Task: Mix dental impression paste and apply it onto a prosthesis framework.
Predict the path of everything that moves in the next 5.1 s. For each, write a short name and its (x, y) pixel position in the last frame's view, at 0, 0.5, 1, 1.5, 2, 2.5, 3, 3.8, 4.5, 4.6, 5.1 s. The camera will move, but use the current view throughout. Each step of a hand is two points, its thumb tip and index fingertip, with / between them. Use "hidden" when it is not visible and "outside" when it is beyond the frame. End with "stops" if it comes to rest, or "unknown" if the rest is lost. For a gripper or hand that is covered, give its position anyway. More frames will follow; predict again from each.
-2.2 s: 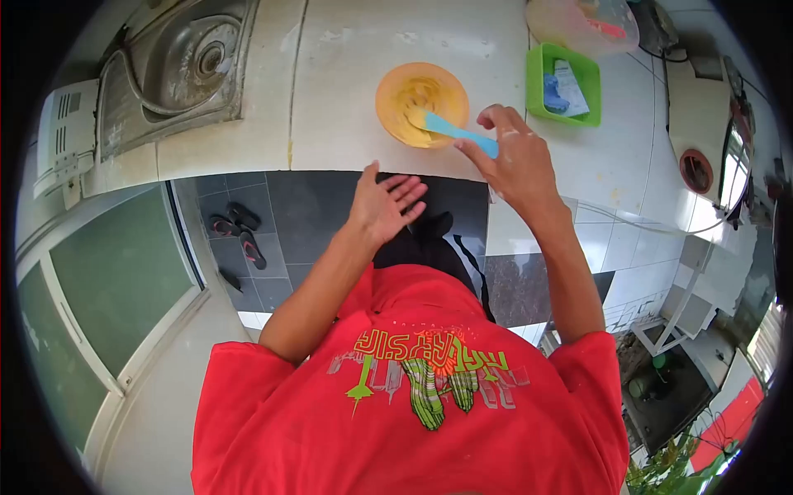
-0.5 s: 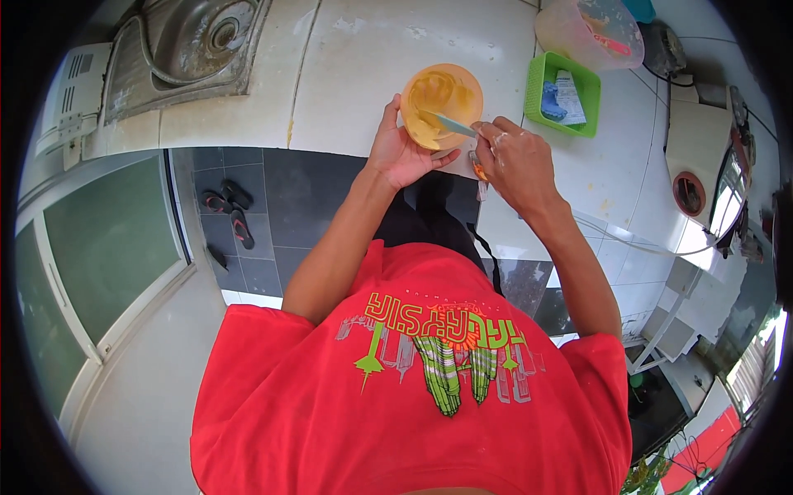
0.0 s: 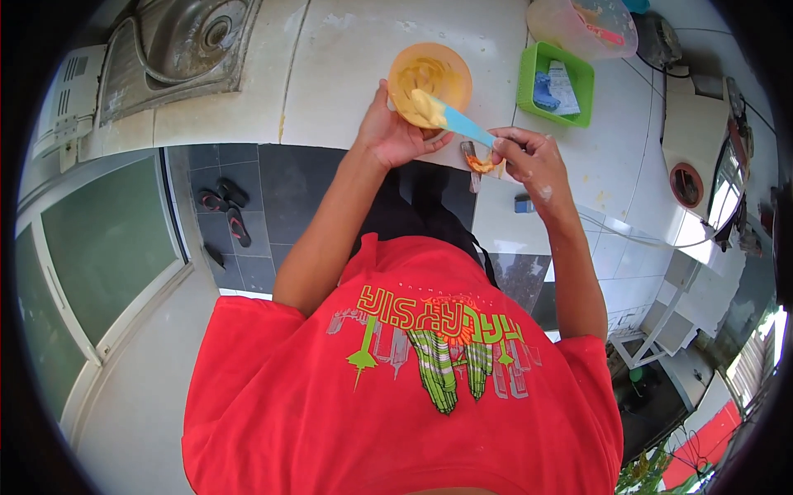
light blue spatula: (458, 123) (539, 167) (558, 170) (576, 192) (573, 183) (566, 180) (564, 175) (576, 172) (556, 183) stops
U-shaped metal dental impression tray: (477, 163) (477, 163) (474, 159) (502, 161) (501, 148) (503, 143) (495, 142) (467, 160) stops
left hand: (385, 77)/(436, 85) (449, 182)/(457, 189) (442, 157)/(451, 170) (459, 161)/(476, 177) (463, 157)/(481, 164) (467, 152)/(480, 158) (458, 148)/(473, 157) (447, 162)/(457, 173) stops
right hand: (496, 142)/(485, 137) (563, 187)/(558, 183) (581, 195)/(578, 189) (615, 228)/(620, 214) (617, 225)/(621, 208) (608, 224)/(613, 205) (602, 216)/(608, 197) (592, 203)/(592, 195) (574, 210)/(574, 202) (573, 212)/(573, 203) (567, 212)/(568, 203)

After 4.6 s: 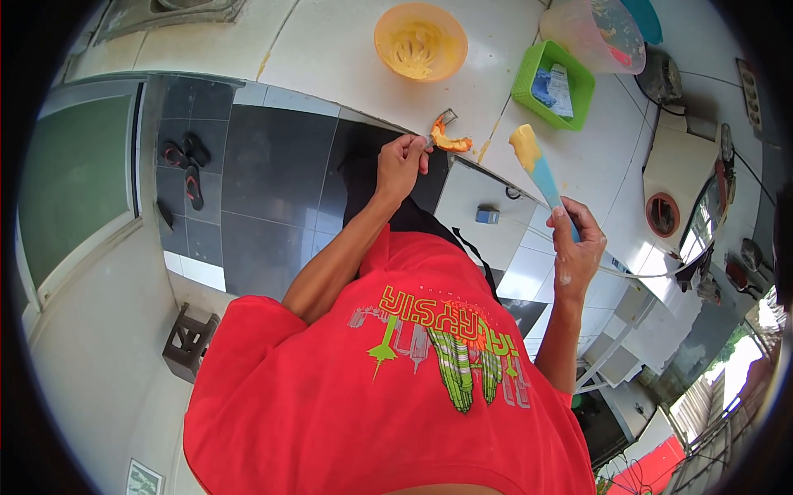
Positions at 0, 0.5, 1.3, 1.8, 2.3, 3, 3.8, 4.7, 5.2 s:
light blue spatula: (541, 176) (537, 179) (535, 183) (524, 104) (438, 71) (482, 57) (450, 30) (548, 29) (509, 103)
U-shaped metal dental impression tray: (445, 140) (449, 142) (448, 139) (395, 142) (334, 62) (327, 15) (346, 0) (331, 27) (326, 91)
left hand: (422, 140)/(429, 154) (425, 140)/(433, 153) (423, 137)/(432, 150) (366, 141)/(379, 147) (313, 77)/(334, 80) (297, 29)/(320, 45) (312, 12)/(337, 37) (303, 39)/(329, 51) (311, 102)/(325, 110)
right hand: (556, 209)/(556, 202) (550, 209)/(550, 202) (547, 214)/(546, 208) (555, 135)/(551, 127) (469, 74)/(469, 72) (517, 79)/(509, 78) (540, 77)/(527, 37) (587, 70)/(587, 55) (533, 127)/(533, 120)

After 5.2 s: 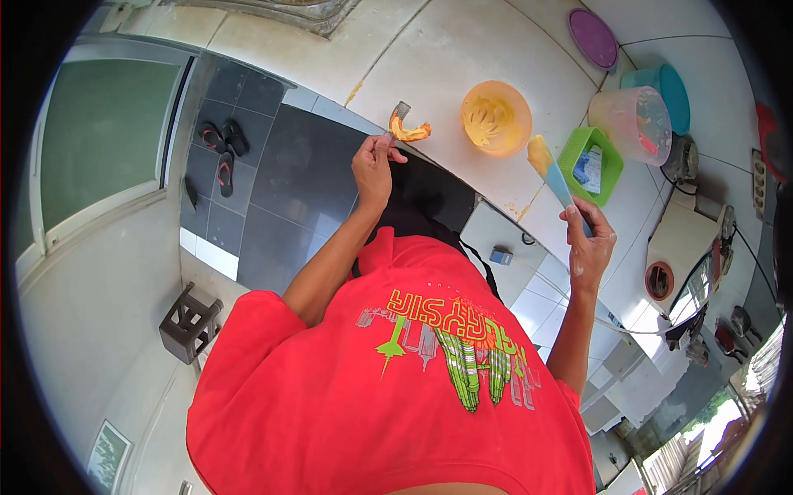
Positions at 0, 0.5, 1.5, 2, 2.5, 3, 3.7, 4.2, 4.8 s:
orange mixing bowl: (497, 119) (497, 119) (497, 119) (497, 119) (497, 119) (512, 148) (491, 114) (539, 108) (535, 125)
light blue spatula: (555, 179) (548, 184) (587, 200) (594, 262) (602, 285) (544, 189) (516, 172) (546, 212) (519, 180)
U-shaped metal dental impression tray: (404, 130) (412, 129) (477, 190) (539, 204) stops
left hand: (383, 134)/(393, 143) (391, 132)/(401, 142) (453, 192)/(458, 200) (521, 209)/(520, 214) (465, 114)/(500, 138) (495, 104)/(524, 119) (472, 76)/(499, 85) (506, 45)/(548, 61) (514, 73)/(542, 90)
right hand: (570, 204)/(570, 197) (562, 210)/(561, 202) (594, 226)/(593, 218) (594, 285)/(594, 278) (597, 307)/(594, 296) (558, 241)/(565, 219) (522, 202)/(513, 178) (539, 252)/(551, 229) (534, 216)/(527, 196)

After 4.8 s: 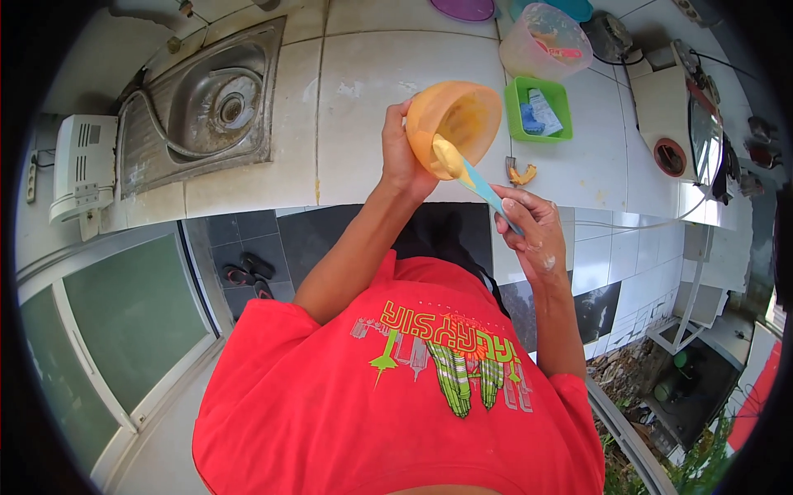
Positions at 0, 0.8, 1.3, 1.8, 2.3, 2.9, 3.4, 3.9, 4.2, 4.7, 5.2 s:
orange mixing bowl: (454, 126) (423, 136) stops
light blue spatula: (472, 179) (619, 179) (607, 167) (610, 152) (655, 163) (651, 170) (644, 172) (643, 168) (662, 159) (655, 172) (659, 167)
U-shaped metal dental impression tray: (518, 177) (518, 177) (514, 186) (562, 184) (630, 184) (635, 188) (631, 186) (627, 187) (631, 190) (637, 189) (641, 198)
left hand: (407, 101)/(441, 92) (431, 189)/(453, 192) (491, 198)/(489, 207) (518, 185)/(525, 194) (579, 169)/(575, 183) (581, 170)/(577, 189) (584, 170)/(578, 188) (575, 169)/(567, 189) (570, 169)/(567, 184) (573, 170)/(571, 183) (567, 170)/(566, 191)
right hand: (502, 200)/(488, 186) (634, 201)/(624, 186) (626, 180)/(614, 170) (632, 166)/(620, 156) (676, 177)/(675, 160) (680, 180)/(679, 169) (679, 179)/(678, 174) (680, 177)/(678, 171) (691, 173)/(694, 163) stops

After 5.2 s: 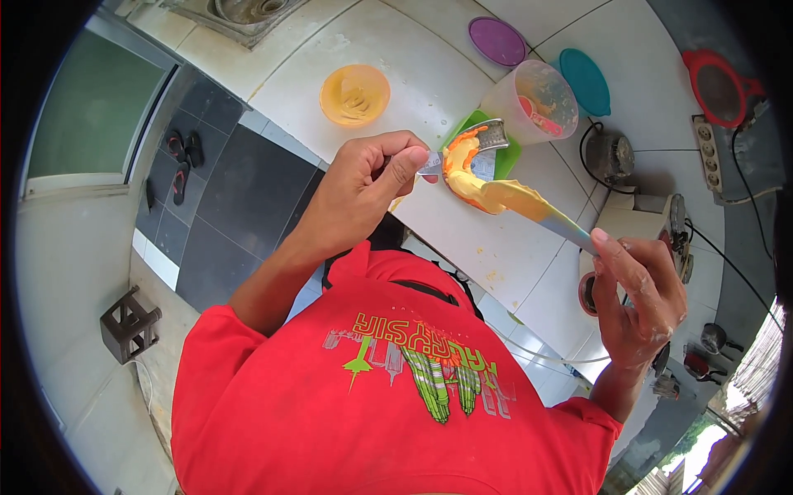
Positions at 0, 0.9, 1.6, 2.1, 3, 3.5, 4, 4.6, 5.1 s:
orange mixing bowl: (354, 95) (354, 95) (354, 95) (354, 95) (354, 95) (389, 92) (383, 77) (394, 76) (404, 61)
light blue spatula: (553, 219) (572, 240) (614, 206) (537, 236) (499, 252) (414, 128) (406, 90) (414, 133) (421, 135)
U-shaped metal dental impression tray: (466, 170) (473, 175) (456, 184) (415, 222) stops
left hand: (424, 149)/(418, 184) (429, 150)/(434, 188) (423, 176)/(427, 200) (401, 235)/(406, 240) (317, 104)/(373, 117) (337, 70)/(388, 73) (357, 34)/(402, 44) (358, 39)/(398, 37) (358, 36)/(407, 27)
right hand: (600, 259)/(601, 231) (618, 284)/(620, 260) (634, 252)/(651, 223) (548, 262)/(556, 246) (501, 286)/(500, 268) (432, 178)/(437, 144) (409, 143)/(415, 108) (416, 171)/(415, 144) (408, 183)/(426, 158)

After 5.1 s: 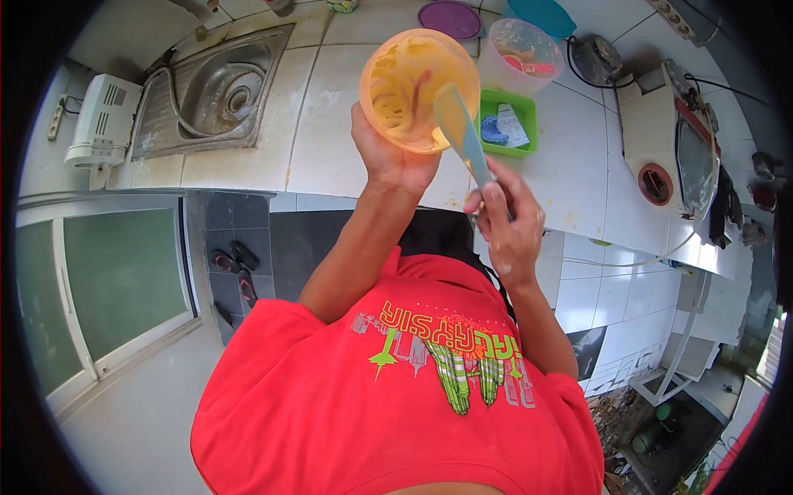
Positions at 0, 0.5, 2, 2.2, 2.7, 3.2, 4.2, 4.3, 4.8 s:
orange mixing bowl: (419, 92) (430, 119) (403, 145) stops
light blue spatula: (468, 144) (514, 150) (572, 174) (562, 180) (584, 177) (566, 196) (554, 184) stops
U-shaped metal dental impression tray: (488, 208) (488, 208) (488, 208) (488, 208) (488, 208) (484, 208) (512, 178) stops
left hand: (367, 91)/(399, 61) (360, 86)/(403, 65) (657, 396)/(674, 366) (659, 388)/(639, 382) (463, 243)/(460, 246) (475, 224)/(482, 226) (508, 212)/(513, 206) stops
right hand: (483, 186)/(482, 159) (543, 171)/(536, 152) (591, 186)/(576, 177) (582, 191)/(568, 186) (602, 191)/(589, 183) (586, 206)/(576, 198) (582, 200)/(574, 179) stops

